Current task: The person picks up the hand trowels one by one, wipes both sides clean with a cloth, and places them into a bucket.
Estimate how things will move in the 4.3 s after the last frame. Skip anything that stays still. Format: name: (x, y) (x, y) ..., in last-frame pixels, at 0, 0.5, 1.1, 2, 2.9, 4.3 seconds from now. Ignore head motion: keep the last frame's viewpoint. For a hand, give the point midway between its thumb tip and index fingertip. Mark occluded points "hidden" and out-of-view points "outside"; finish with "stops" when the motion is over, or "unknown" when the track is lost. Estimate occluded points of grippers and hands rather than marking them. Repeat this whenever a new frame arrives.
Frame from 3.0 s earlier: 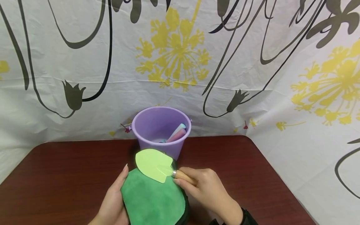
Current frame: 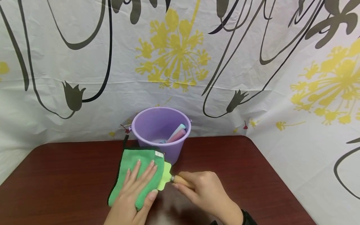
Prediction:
light green hand trowel with wooden handle: (167, 176) (178, 183) (176, 182) (162, 175) (176, 182) (160, 177)
green cloth with black trim: (137, 176) (144, 187) (144, 185) (138, 172) (143, 187) (135, 172)
left hand: (160, 178) (174, 192) (170, 197) (140, 181) (166, 193) (139, 181)

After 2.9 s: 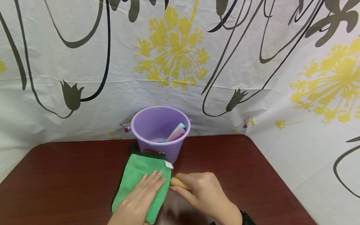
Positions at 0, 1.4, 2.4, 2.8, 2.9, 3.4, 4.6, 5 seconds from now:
light green hand trowel with wooden handle: (175, 182) (160, 176) (167, 174) (177, 178) (177, 178) (176, 177) (163, 174) (168, 175)
green cloth with black trim: (142, 186) (135, 172) (139, 181) (145, 187) (144, 187) (144, 185) (138, 175) (140, 184)
left hand: (166, 193) (138, 181) (149, 193) (168, 205) (169, 206) (168, 198) (142, 185) (159, 190)

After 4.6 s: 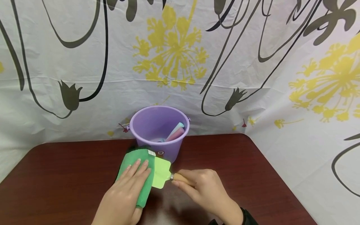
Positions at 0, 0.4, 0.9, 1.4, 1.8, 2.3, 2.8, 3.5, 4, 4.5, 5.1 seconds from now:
light green hand trowel with wooden handle: (162, 174) (166, 174) (177, 178) (170, 177) (162, 174) (163, 177) (167, 166) (171, 140) (169, 134) stops
green cloth with black trim: (137, 175) (139, 184) (145, 189) (140, 186) (136, 176) (134, 190) (126, 190) (116, 188) (98, 183) (76, 173) (98, 183)
left hand: (141, 185) (158, 189) (171, 207) (160, 194) (142, 186) (130, 177) (128, 168) (116, 162) (95, 161) (69, 150) (107, 165)
right hand: (178, 185) (176, 185) (174, 184) (176, 186) (177, 186) (182, 187) (184, 176) (188, 147) (182, 138) (183, 132) (184, 132)

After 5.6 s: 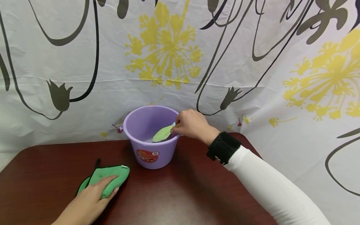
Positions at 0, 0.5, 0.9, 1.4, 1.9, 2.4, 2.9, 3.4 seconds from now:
light green hand trowel with wooden handle: (167, 132) (164, 134) (163, 136) (162, 138) (159, 140) hidden hidden hidden
green cloth with black trim: (103, 182) (97, 186) (93, 184) stops
right hand: (178, 132) (172, 135) (170, 136) (168, 138) (166, 139) (164, 142) (164, 143) unknown

